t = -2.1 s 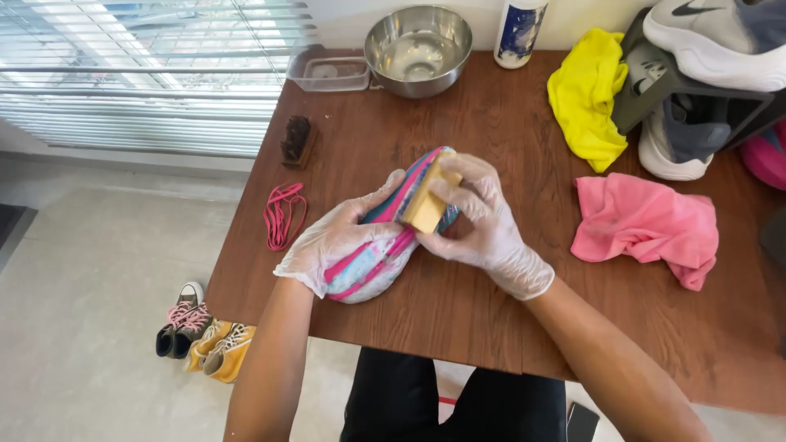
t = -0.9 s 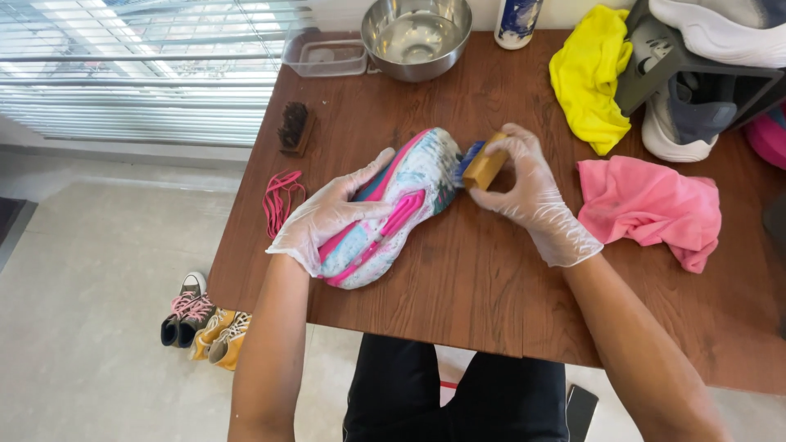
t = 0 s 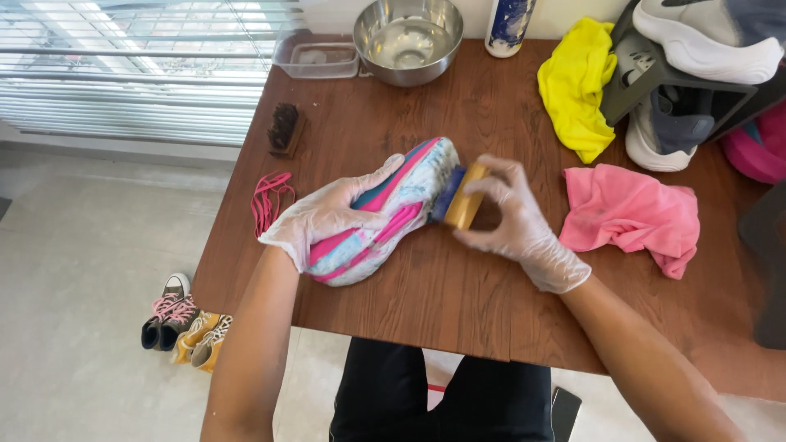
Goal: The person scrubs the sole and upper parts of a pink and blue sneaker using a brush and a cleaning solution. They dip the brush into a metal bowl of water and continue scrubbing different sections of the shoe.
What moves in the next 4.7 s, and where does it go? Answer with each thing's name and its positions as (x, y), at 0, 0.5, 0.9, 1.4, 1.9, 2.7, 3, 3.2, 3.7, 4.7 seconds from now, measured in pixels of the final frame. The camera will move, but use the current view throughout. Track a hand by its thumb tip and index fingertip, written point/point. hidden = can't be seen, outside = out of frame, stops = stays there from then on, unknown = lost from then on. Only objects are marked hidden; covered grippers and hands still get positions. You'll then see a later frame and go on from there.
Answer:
pink and blue sneaker: (384, 214) (385, 211) (385, 213) (387, 215) (399, 215) (395, 217) (393, 220) (394, 221) (370, 211) (366, 209)
wooden brush with blue bristles: (461, 195) (492, 156) (471, 166) (451, 177) (467, 166) (428, 198) (476, 161) (436, 197) (503, 156) (465, 179)
left hand: (384, 229)/(401, 163) (387, 232)/(406, 167) (388, 230)/(407, 164) (397, 237)/(415, 166) (406, 238)/(422, 164) (410, 242)/(427, 166) (409, 237)/(426, 165) (413, 243)/(428, 170) (359, 235)/(383, 172) (358, 227)/(378, 166)
right hand: (452, 234)/(465, 190) (473, 191)/(502, 150) (452, 202)/(491, 168) (430, 216)/(469, 199) (444, 201)/(479, 184) (415, 254)/(448, 208) (452, 192)/(489, 177) (418, 231)/(442, 219) (483, 193)/(525, 146) (451, 218)/(478, 181)

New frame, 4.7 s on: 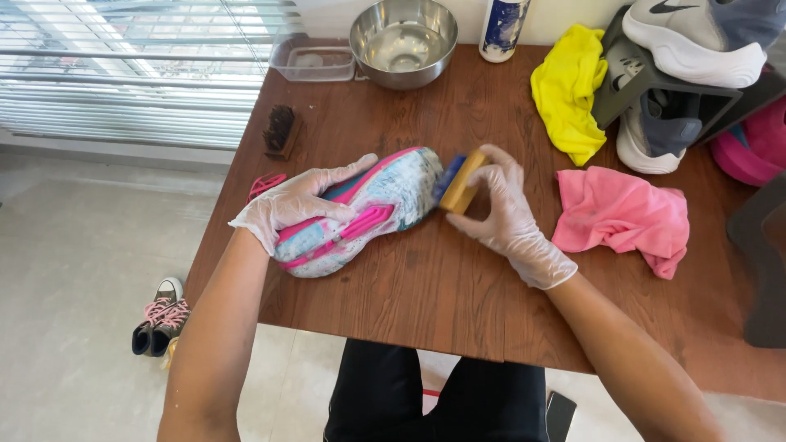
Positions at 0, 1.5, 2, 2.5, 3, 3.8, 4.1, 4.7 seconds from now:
pink and blue sneaker: (361, 211) (362, 214) (362, 215) (368, 230) (386, 237) (376, 233) stops
wooden brush with blue bristles: (459, 182) (454, 185) (455, 176) (455, 170) (468, 166) (497, 160) (487, 157) (485, 161)
left hand: (353, 229)/(373, 169) (366, 229)/(379, 160) (367, 232)/(379, 163) (373, 247)/(392, 174) (396, 260)/(412, 179) (371, 245)/(387, 182) (372, 248)/(390, 184) (366, 258)/(389, 189)
right hand: (445, 221)/(472, 184) (431, 217)/(465, 199) (439, 208)/(472, 174) (441, 204)/(466, 158) (456, 188)/(482, 154) (485, 191)/(509, 148) (470, 196)/(490, 154) (470, 200)/(485, 159)

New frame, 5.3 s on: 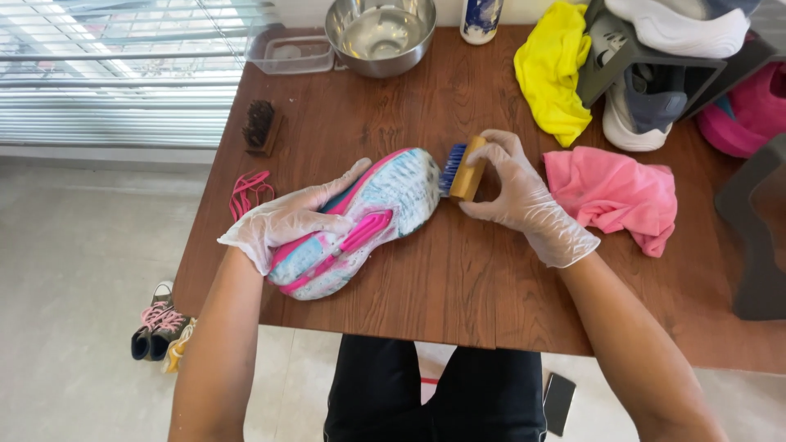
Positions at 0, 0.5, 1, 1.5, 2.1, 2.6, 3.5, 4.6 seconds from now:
wooden brush with blue bristles: (463, 168) (454, 172) (447, 190) (459, 187) (446, 197) (409, 218) (438, 196) (475, 141)
left hand: (350, 240)/(367, 174) (341, 221)/(360, 162) (339, 222)/(361, 159) (341, 227)/(364, 163) (339, 225)/(363, 162) (343, 239)/(370, 168) unknown
right hand: (458, 209)/(470, 164) (449, 205)/(470, 159) (436, 224)/(471, 183) (446, 215)/(486, 182) (434, 229)/(466, 196) (401, 261)/(428, 228) (426, 234)/(463, 215) (457, 177)/(498, 168)

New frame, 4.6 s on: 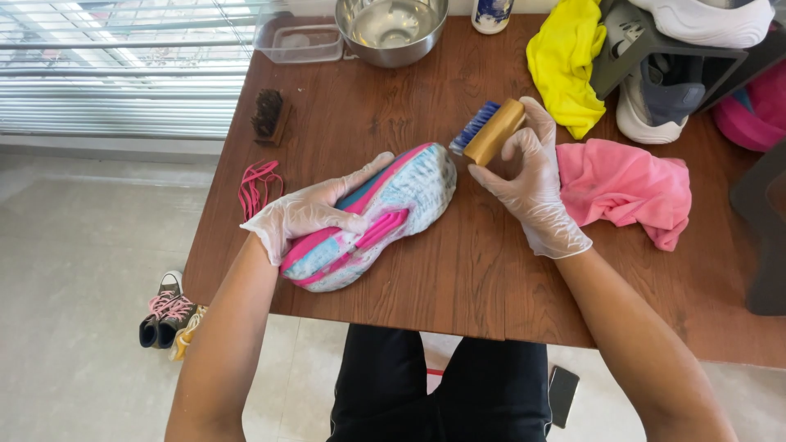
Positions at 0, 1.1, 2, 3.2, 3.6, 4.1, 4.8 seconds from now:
wooden brush with blue bristles: (488, 131) (473, 167) (433, 170) (440, 154) (423, 176) (431, 178) (391, 232)
left hand: (362, 241)/(387, 163) (367, 246)/(392, 166) (378, 242)/(393, 162) (378, 246)/(396, 162) (379, 267)/(395, 162) stops
right hand: (468, 168)/(510, 159) (465, 207)/(493, 181) (422, 208)/(457, 163) (423, 183)/(454, 131) (403, 213)/(428, 160) (408, 215)/(434, 167) (383, 275)/(400, 248)

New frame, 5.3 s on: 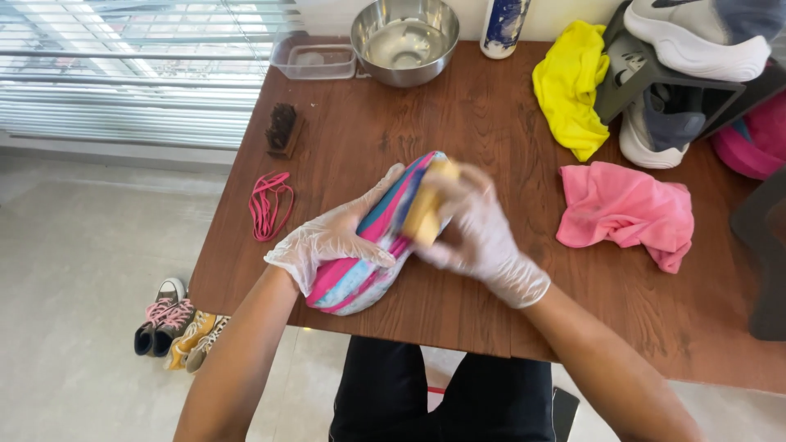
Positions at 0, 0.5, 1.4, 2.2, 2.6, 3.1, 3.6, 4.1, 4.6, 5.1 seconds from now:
pink and blue sneaker: (377, 235) (381, 233) (386, 232) (389, 238) (390, 240) (392, 239) (393, 236) (393, 236) (391, 238) (384, 238)
wooden brush with blue bristles: (426, 203) (458, 165) (464, 168) (473, 168) (485, 161) (516, 141) (471, 162) (469, 165) (465, 164) (443, 198)
left hand: (398, 276)/(404, 172) (395, 279)/(407, 169) (389, 262)/(412, 170) (388, 266)/(420, 178) (388, 264)/(419, 177) (387, 269)/(418, 179) (390, 270)/(419, 179) (385, 267)/(414, 178) (386, 270)/(411, 182) (391, 273)/(417, 182)
right hand: (412, 250)/(439, 219) (443, 205)/(470, 162) (458, 172)/(478, 150) (465, 177)/(485, 154) (477, 164)/(497, 146) (500, 152)/(527, 120) (474, 180)/(483, 136) (468, 187)/(483, 152) (470, 183)/(478, 146) (414, 228)/(425, 185)

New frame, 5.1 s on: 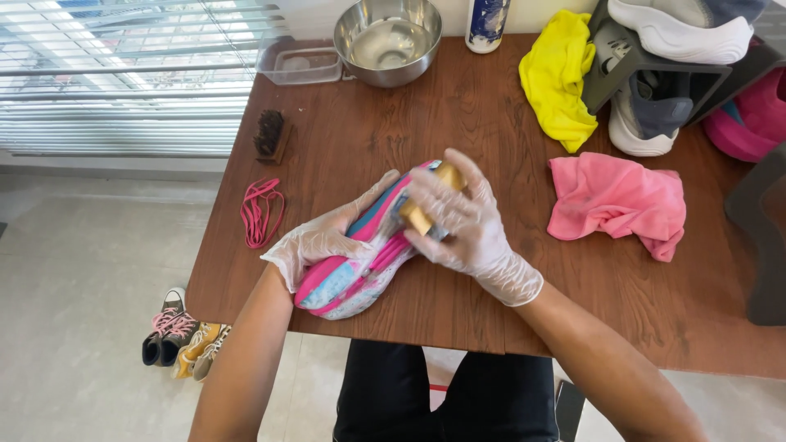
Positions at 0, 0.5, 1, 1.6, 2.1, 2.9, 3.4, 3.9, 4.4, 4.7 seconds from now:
wooden brush with blue bristles: (429, 199) (429, 201) (431, 200) (468, 171) (465, 173) (459, 186) (450, 206) (469, 175) (411, 219) (413, 220)
left hand: (379, 276)/(403, 184) (377, 268)/(400, 179) (380, 267)/(405, 180) (377, 269)/(399, 178) (369, 256)/(390, 173) (367, 247)/(387, 169) (366, 245)/(390, 170) (370, 255)/(390, 173) unknown
right hand: (402, 230)/(409, 187) (400, 235)/(404, 200) (422, 218)/(426, 177) (454, 188)/(500, 136) (449, 217)/(490, 123) (447, 232)/(464, 148) (436, 247)/(447, 167) (451, 205)/(479, 142) (393, 265)/(407, 204) (400, 267)/(404, 214)

